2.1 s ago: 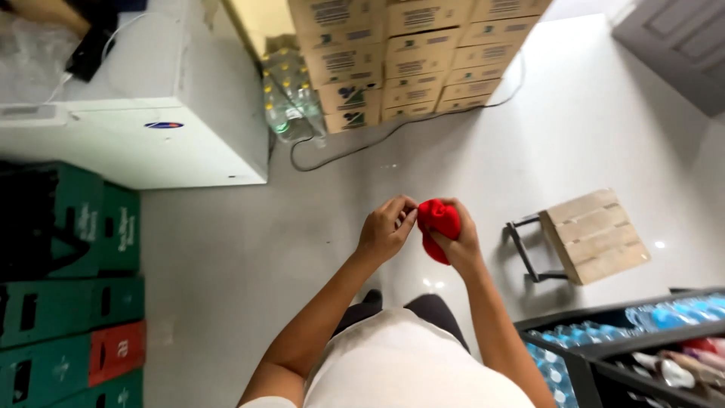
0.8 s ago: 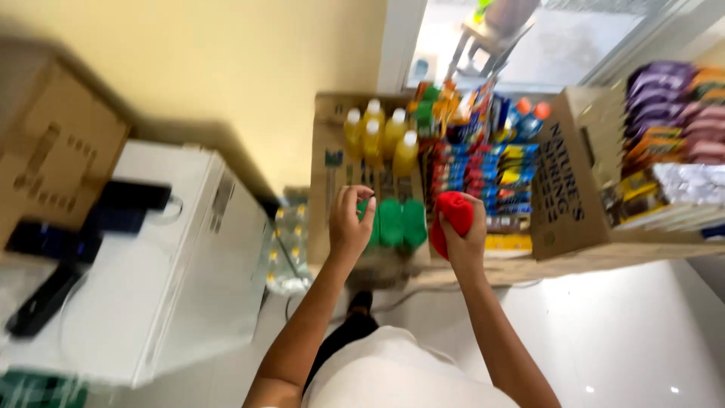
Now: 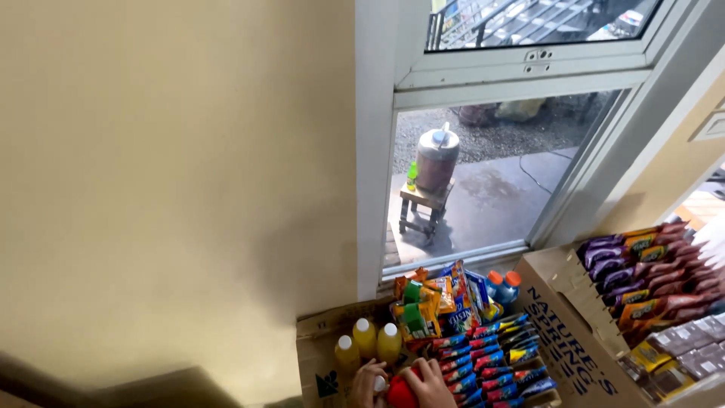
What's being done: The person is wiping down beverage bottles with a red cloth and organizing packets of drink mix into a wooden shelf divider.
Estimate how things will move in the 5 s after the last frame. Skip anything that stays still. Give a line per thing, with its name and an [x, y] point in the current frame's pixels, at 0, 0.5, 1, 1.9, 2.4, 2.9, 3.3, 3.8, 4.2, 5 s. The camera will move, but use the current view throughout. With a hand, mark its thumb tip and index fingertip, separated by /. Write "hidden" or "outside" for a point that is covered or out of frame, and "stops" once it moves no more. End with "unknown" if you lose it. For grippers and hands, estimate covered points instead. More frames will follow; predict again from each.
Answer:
red cloth: [401, 392] outside outside hidden hidden hidden hidden hidden hidden hidden
yellow juice bottle with white cap: [378, 389] outside hidden hidden hidden hidden hidden hidden hidden hidden
left hand: [380, 388]/[386, 379] [396, 406]/[392, 384] outside/[430, 390] unknown
right hand: [407, 385]/[401, 371] outside/[409, 391] outside unknown

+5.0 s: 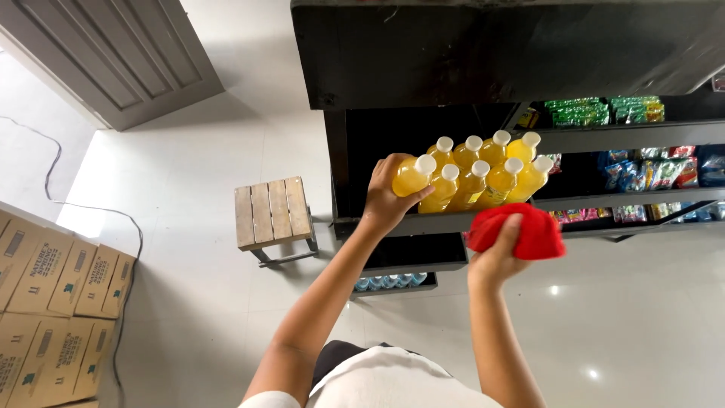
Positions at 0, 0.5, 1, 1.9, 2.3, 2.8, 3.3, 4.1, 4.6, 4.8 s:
red cloth: [518, 231] [434, 218] [293, 300] outside outside outside outside outside outside outside
yellow juice bottle with white cap: [411, 177] [411, 187] [415, 204] stops
left hand: [433, 190]/[411, 163] [421, 200]/[407, 177] [379, 236]/[377, 214] outside outside outside outside outside outside outside
right hand: [517, 211]/[527, 218] [420, 213]/[437, 203] unknown

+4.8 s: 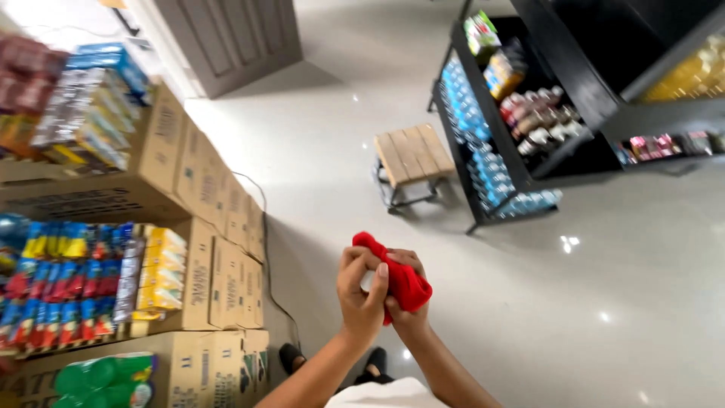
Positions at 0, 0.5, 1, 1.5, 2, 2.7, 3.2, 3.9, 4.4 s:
red cloth: [400, 281] [518, 298] [591, 216] [712, 185] outside outside outside outside outside
yellow juice bottle with white cap: [372, 283] [486, 288] [559, 187] [596, 228] outside outside outside outside outside
left hand: [384, 267]/[383, 277] [528, 251]/[521, 275] [603, 179]/[573, 150] [636, 224]/[647, 213] outside outside outside outside outside
right hand: [382, 300]/[389, 259] [475, 308]/[499, 268] [563, 207]/[576, 209] [711, 165]/[709, 177] outside outside outside outside outside

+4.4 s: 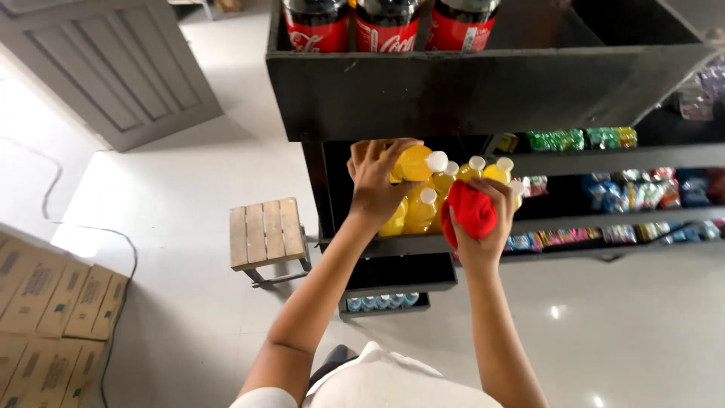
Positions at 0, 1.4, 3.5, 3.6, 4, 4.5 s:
red cloth: [469, 212] [417, 197] outside outside outside outside
left hand: [425, 187]/[420, 145] [388, 168]/[391, 177] outside outside outside outside
right hand: [450, 202]/[474, 183] [407, 204]/[418, 173] outside outside outside unknown

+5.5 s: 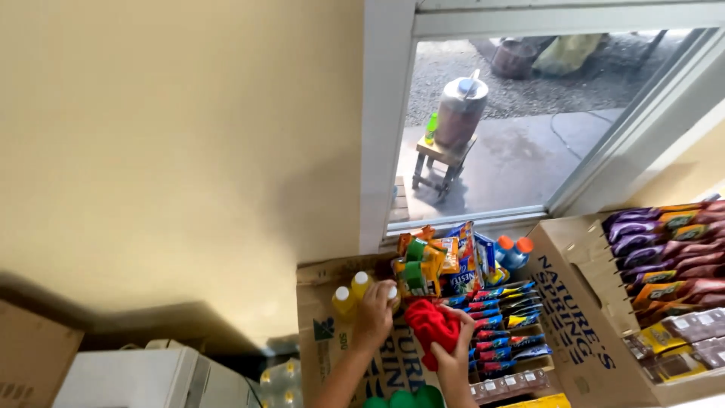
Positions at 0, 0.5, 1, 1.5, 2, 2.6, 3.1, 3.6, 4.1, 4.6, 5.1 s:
red cloth: [432, 328] [406, 332] outside outside hidden hidden hidden hidden hidden hidden hidden
yellow juice bottle with white cap: [390, 299] [384, 320] [462, 402] outside outside hidden hidden hidden hidden hidden hidden
left hand: [394, 300]/[395, 283] [391, 313]/[394, 302] [464, 392]/[471, 359] outside unknown
right hand: [434, 350]/[448, 311] [395, 375]/[396, 319] outside/[486, 382] outside outside unknown

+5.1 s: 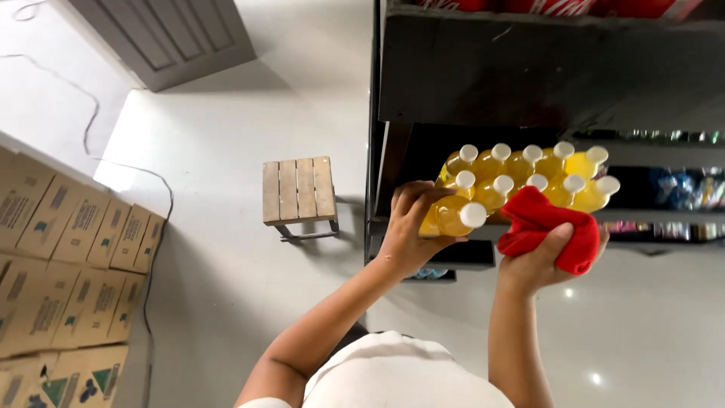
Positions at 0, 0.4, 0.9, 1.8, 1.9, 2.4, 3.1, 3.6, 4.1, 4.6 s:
red cloth: [548, 230] [495, 227] [443, 231] [235, 345] [171, 391] outside outside outside outside outside
yellow juice bottle with white cap: [450, 216] [441, 200] [425, 189] hidden hidden hidden hidden hidden hidden hidden
left hand: [463, 234]/[448, 192] [453, 210]/[437, 180] [435, 207]/[415, 172] [208, 378]/[200, 374] outside outside outside outside outside outside
right hand: [563, 227]/[574, 222] [483, 224]/[498, 211] [436, 240]/[453, 194] [229, 352]/[229, 335] [161, 397]/[163, 380] outside outside outside outside outside

